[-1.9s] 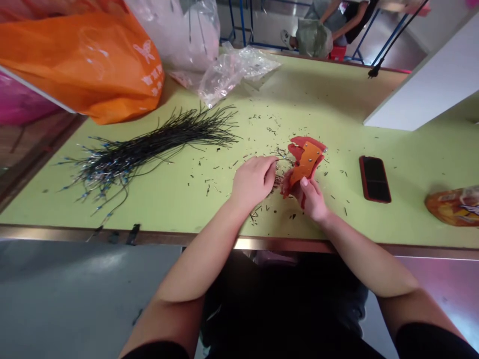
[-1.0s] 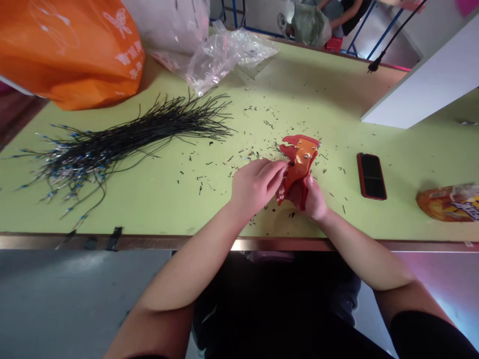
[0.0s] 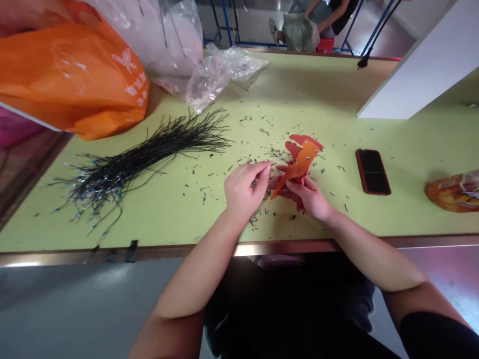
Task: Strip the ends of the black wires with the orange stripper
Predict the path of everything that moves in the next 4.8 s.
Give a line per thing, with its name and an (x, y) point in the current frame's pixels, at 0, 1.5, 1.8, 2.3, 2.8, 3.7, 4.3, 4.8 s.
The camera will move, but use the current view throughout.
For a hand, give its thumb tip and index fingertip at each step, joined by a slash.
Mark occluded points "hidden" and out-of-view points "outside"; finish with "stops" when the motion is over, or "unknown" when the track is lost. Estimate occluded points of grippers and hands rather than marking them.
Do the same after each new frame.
orange wire stripper: (302, 163) (297, 170) (296, 170) (295, 167) (293, 170) (290, 173) (291, 176) (330, 159)
short black wire: (273, 163) (287, 174) (288, 175) (271, 155) (265, 157) (264, 166) (263, 167) (243, 151)
left hand: (268, 168)/(272, 167) (281, 179)/(285, 177) (282, 180)/(286, 178) (263, 162)/(268, 159) (254, 162)/(257, 159) (260, 165)/(263, 167) (259, 166)/(261, 173) (236, 151)/(239, 156)
right hand: (285, 181)/(277, 173) (288, 185)/(285, 200) (290, 183)/(290, 200) (296, 177)/(284, 192) (299, 182)/(282, 196) (291, 185)/(282, 200) (287, 193)/(291, 208) (321, 176)/(302, 178)

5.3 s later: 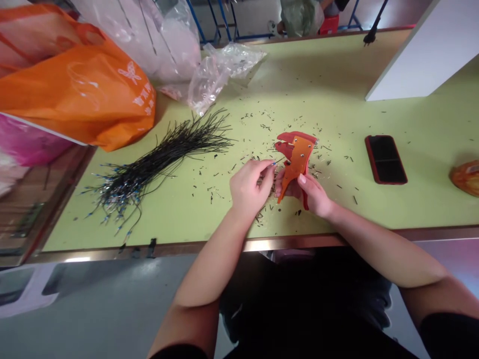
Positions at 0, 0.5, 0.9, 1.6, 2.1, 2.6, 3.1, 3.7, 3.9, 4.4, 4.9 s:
orange wire stripper: (298, 160) (301, 162) (302, 164) (302, 162) (301, 162) (300, 162) (299, 161) (299, 162) (300, 162) (316, 144) (295, 157)
short black wire: (277, 162) (286, 170) (288, 170) (289, 173) (287, 169) (284, 167) (286, 168) (286, 170) (287, 170) (270, 160) (276, 163)
left hand: (272, 166)/(275, 164) (281, 173)/(284, 172) (285, 175)/(285, 175) (285, 175)/(285, 176) (281, 173)/(283, 174) (277, 171)/(280, 172) (280, 173)/(282, 173) (279, 174)/(283, 175) (280, 174)/(282, 175) (270, 163)/(272, 167) (273, 163)/(272, 167)
right hand: (298, 175)/(282, 183) (301, 176)/(285, 188) (299, 177)/(290, 191) (297, 175)/(291, 197) (300, 175)/(287, 191) (306, 172)/(284, 184) (300, 174)/(284, 186) (292, 174)/(290, 195) (291, 174)/(295, 195) (317, 145)/(299, 158) (298, 169)/(281, 177)

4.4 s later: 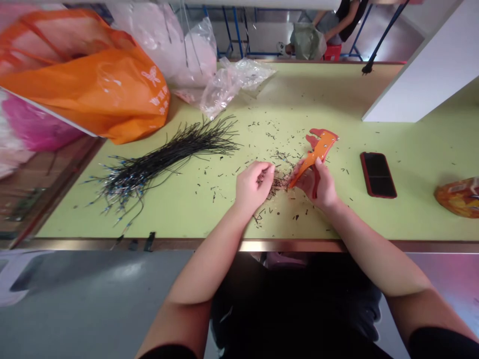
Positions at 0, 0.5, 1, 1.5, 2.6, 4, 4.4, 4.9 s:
orange wire stripper: (316, 155) (297, 165) (296, 168) (301, 169) (299, 168) (304, 164) (319, 153) (312, 154)
short black wire: (274, 166) (279, 169) (282, 169) (289, 173) (286, 174) (289, 172) hidden hidden
left hand: (274, 168)/(275, 172) (276, 169)/(274, 173) (278, 172)/(277, 172) (284, 175)/(286, 176) (278, 176)/(280, 179) (286, 176)/(287, 179) (283, 173)/(284, 174) (270, 170)/(272, 168)
right hand: (317, 156)/(300, 166) (299, 175)/(282, 183) (304, 175)/(282, 189) (310, 176)/(285, 191) (298, 180)/(289, 194) (300, 170)/(299, 188) (325, 154)/(305, 169) (314, 162)/(296, 168)

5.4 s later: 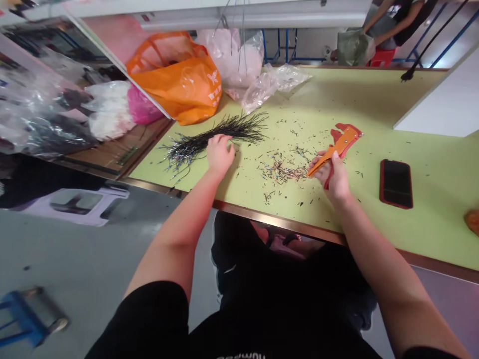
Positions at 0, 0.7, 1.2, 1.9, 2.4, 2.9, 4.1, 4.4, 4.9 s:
orange wire stripper: (340, 146) (337, 147) (337, 147) (323, 153) (334, 156) (340, 154) (308, 160) stops
long black wire with blue tip: hidden (211, 139) (181, 113) (236, 151) (255, 178) (262, 179) (262, 166) stops
left hand: (230, 145)/(231, 139) (213, 143)/(211, 142) (172, 104)/(172, 102) (232, 154)/(232, 154) (254, 176)/(256, 174) (292, 184)/(292, 184) (282, 153)/(285, 155) stops
right hand: (335, 151)/(319, 156) (332, 149)/(320, 157) (332, 149)/(319, 156) (316, 160)/(307, 161) (327, 156)/(321, 158) (331, 154)/(326, 156) (306, 170)/(295, 181) stops

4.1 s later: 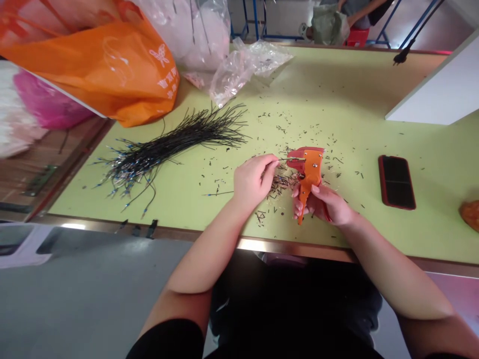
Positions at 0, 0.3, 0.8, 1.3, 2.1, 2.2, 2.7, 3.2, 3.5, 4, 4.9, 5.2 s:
left hand: (275, 162)/(278, 163) (274, 162)/(276, 163) (273, 162)/(276, 163) (270, 164)/(276, 164) (270, 157)/(271, 157) (268, 157)/(269, 156) (268, 159)/(271, 159) (270, 161)/(273, 161) (270, 161)/(272, 162) (268, 161)/(272, 164) (269, 160)/(269, 160) (273, 162)/(274, 162)
right hand: (311, 186)/(295, 196) (308, 185)/(299, 199) (308, 186)/(295, 199) (299, 193)/(300, 207) (321, 188)/(298, 195) (321, 187)/(297, 196) (325, 184)/(296, 194) (326, 187)/(297, 199) (310, 186)/(298, 200) (303, 190)/(303, 206) (327, 185)/(296, 195) (333, 180)/(296, 195)

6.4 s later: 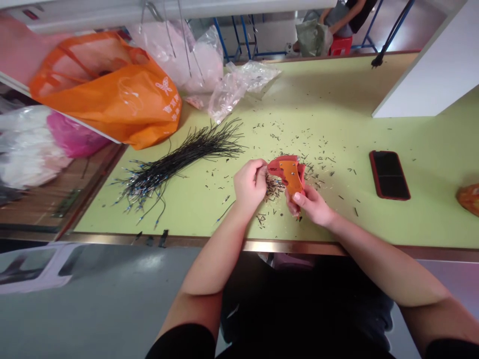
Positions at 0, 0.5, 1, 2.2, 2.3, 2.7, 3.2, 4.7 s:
orange wire stripper: (290, 177) (347, 165) (300, 172) (298, 183) (302, 183) (297, 181) (290, 190) (301, 168)
long black wire with blue tip: (247, 186) (222, 177) (243, 180) (248, 177) (250, 175) (245, 172) (247, 172) (244, 176)
left hand: (263, 166)/(267, 168) (224, 147)/(228, 151) (260, 163)/(262, 162) (262, 161)/(266, 164) (268, 165)/(270, 168) (261, 161)/(265, 162) (255, 157)/(257, 159) (262, 157)/(264, 160)
right hand: (293, 194)/(293, 206) (330, 184)/(311, 183) (306, 186)/(287, 194) (297, 199)/(295, 211) (298, 198)/(298, 210) (299, 202)/(290, 209) (290, 212)/(289, 208) (299, 180)/(295, 193)

